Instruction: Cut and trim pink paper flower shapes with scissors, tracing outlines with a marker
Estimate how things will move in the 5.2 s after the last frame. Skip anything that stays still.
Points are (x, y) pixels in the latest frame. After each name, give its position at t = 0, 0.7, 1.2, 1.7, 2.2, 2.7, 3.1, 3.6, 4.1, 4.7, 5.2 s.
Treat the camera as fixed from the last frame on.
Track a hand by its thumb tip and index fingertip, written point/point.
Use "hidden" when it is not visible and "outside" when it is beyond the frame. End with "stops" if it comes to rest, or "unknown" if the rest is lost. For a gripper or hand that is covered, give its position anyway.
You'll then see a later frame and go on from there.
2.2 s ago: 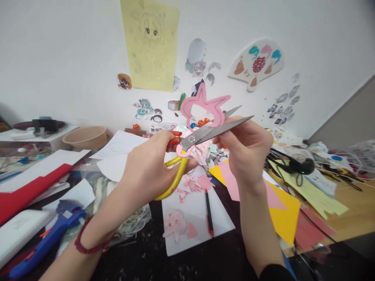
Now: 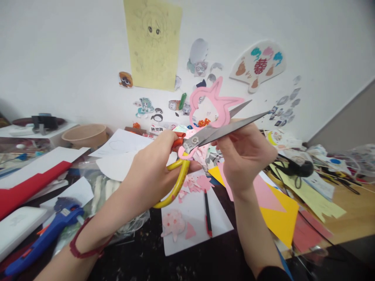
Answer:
scissors with red and yellow handles: (195, 141) (196, 141) (193, 141) (194, 141) (196, 142) (198, 144) (196, 143) (168, 143) (137, 115) (165, 119) (180, 135)
pink paper flower outline cutout: (212, 107) (216, 105) (214, 105) (216, 105) (220, 105) (224, 106) (226, 107) (222, 106) (175, 124) (181, 134) (257, 94)
left hand: (191, 160)/(177, 153) (192, 160)/(181, 153) (190, 157)/(176, 145) (193, 157)/(176, 151) (194, 161)/(178, 155) (196, 162)/(184, 158) (194, 161)/(181, 152) (170, 162)/(159, 151) (170, 132)/(153, 134) (169, 140)/(160, 139) (178, 152)/(166, 133)
right hand: (220, 134)/(220, 134) (220, 132)/(222, 132) (220, 132)/(222, 136) (221, 131)/(224, 133) (224, 131)/(226, 135) (227, 132)/(228, 133) (227, 132)/(230, 133) (229, 125)/(229, 126) (187, 141)/(185, 140) (184, 152)/(186, 152) (236, 122)/(238, 127)

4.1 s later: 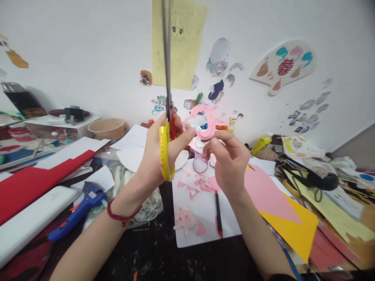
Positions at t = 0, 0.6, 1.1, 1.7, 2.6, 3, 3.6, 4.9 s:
scissors with red and yellow handles: (169, 112) (193, 117) (204, 133) (208, 138) (209, 140) (211, 143) (212, 143) (217, 142)
pink paper flower outline cutout: (203, 123) (207, 132) (296, 97) (273, 104) (255, 112) (253, 116) (253, 115) (267, 110)
left hand: (198, 129)/(182, 130) (194, 137)/(186, 136) (202, 150)/(190, 130) (205, 153)/(193, 135) (211, 156)/(195, 137) (216, 160)/(195, 144) (214, 159)/(197, 147) (215, 158)/(200, 152)
right hand: (213, 139)/(211, 138) (208, 150)/(210, 150) (267, 124)/(270, 129) (249, 133)/(251, 140) (238, 139)/(236, 143) (239, 141)/(238, 150) (239, 139)/(238, 148) (246, 137)/(250, 148)

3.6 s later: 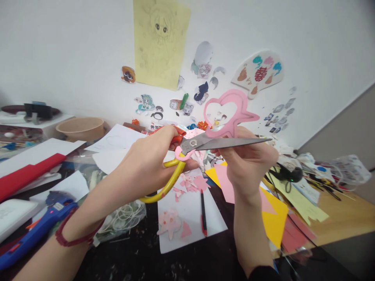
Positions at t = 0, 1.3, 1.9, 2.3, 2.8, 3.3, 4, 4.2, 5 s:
scissors with red and yellow handles: (193, 143) (198, 142) (177, 127) (159, 113) (164, 112) (151, 113) (163, 114) (163, 115) (182, 136)
pink paper flower outline cutout: (229, 116) (240, 111) (238, 107) (198, 121) (192, 124) (191, 131) (228, 117) (232, 115) (255, 108)
right hand: (217, 139)/(216, 148) (223, 136)/(227, 148) (222, 132)/(224, 137) (195, 140)/(194, 142) (191, 143)/(190, 140) (194, 142)/(194, 149) (225, 130)/(226, 139) (229, 127)/(227, 136) (244, 123)/(240, 129)

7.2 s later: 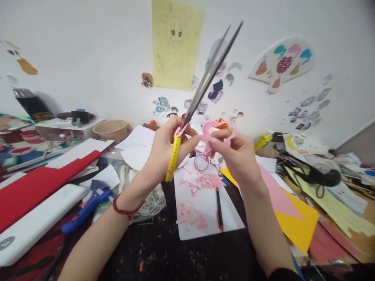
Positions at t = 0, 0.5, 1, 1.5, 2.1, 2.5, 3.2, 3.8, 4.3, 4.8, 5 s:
scissors with red and yellow handles: (186, 121) (196, 126) (185, 118) (200, 130) (198, 123) (208, 142) (209, 143) (210, 142) (208, 140) stops
pink paper flower outline cutout: (217, 133) (239, 123) (214, 132) (206, 142) (216, 133) (248, 107) (265, 101) (264, 102) (252, 107) (222, 123) (217, 128)
left hand: (208, 137)/(189, 137) (211, 137)/(195, 136) (211, 137)/(188, 136) (207, 146)/(190, 141) (206, 141)/(188, 127) (206, 155)/(197, 139) (208, 157)/(197, 140) (212, 156)/(197, 142) (213, 153)/(196, 142) (211, 151)/(198, 146) (212, 151)/(198, 148)
right hand: (209, 140)/(209, 140) (226, 130)/(227, 132) (217, 134)/(212, 136) (213, 141)/(211, 140) (224, 132)/(226, 130) (258, 121)/(257, 121) (272, 116)/(271, 118) (265, 118)/(260, 122) (257, 119)/(253, 125) (231, 130)/(232, 128) (229, 131)/(231, 130)

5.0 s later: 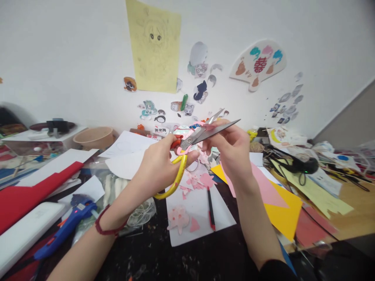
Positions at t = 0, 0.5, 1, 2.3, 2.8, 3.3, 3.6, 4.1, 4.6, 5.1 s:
scissors with red and yellow handles: (187, 142) (186, 143) (186, 144) (159, 126) (169, 127) (167, 180) (168, 183) (169, 190) stops
pink paper flower outline cutout: (195, 130) (189, 125) (193, 123) (183, 137) (186, 147) (196, 160) (198, 157) (198, 159) (195, 161) (200, 159)
left hand: (194, 153)/(180, 151) (195, 153)/(181, 156) (192, 154)/(181, 155) (181, 138)/(167, 139) (183, 140)/(170, 140) (170, 190)/(160, 185) (168, 192)/(160, 186) (169, 200)/(160, 190) (168, 199)/(159, 189) (169, 202)/(160, 193)
right hand: (206, 132)/(208, 131) (202, 138)/(202, 134) (206, 130)/(206, 131) (199, 128)/(194, 132) (190, 149)/(191, 152) (197, 160)/(197, 163) (197, 163)/(198, 167) (197, 166)/(201, 168) (195, 169)/(198, 170) (198, 167)/(203, 169)

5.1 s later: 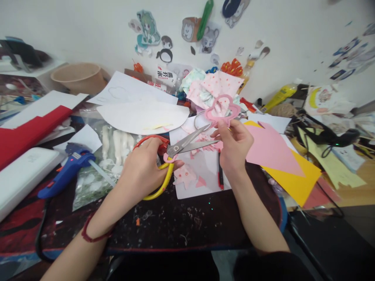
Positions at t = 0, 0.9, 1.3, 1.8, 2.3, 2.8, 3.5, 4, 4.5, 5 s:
scissors with red and yellow handles: (175, 148) (174, 146) (174, 147) (175, 146) (175, 146) (175, 146) (176, 147) (175, 147) (176, 146) (161, 136)
pink paper flower outline cutout: (223, 111) (208, 116) (198, 123) (197, 122) (198, 123) (198, 122) (198, 122) (197, 122) (199, 120) (201, 119)
left hand: (175, 161)/(164, 150) (176, 158)/(165, 145) (177, 159)/(165, 148) (178, 158)/(167, 150) (178, 159)/(166, 154) (179, 158)/(168, 155) (182, 158)/(162, 163) (181, 157)/(160, 164) (176, 158)/(160, 163) (170, 146)/(159, 146)
right hand: (219, 122)/(224, 127) (207, 130)/(210, 133) (198, 139)/(199, 137) (197, 139)/(197, 139) (197, 137)/(197, 139) (198, 137)/(198, 139) (198, 137)/(198, 138) (204, 133)/(204, 134) (203, 133)/(203, 136) (208, 127)/(205, 133)

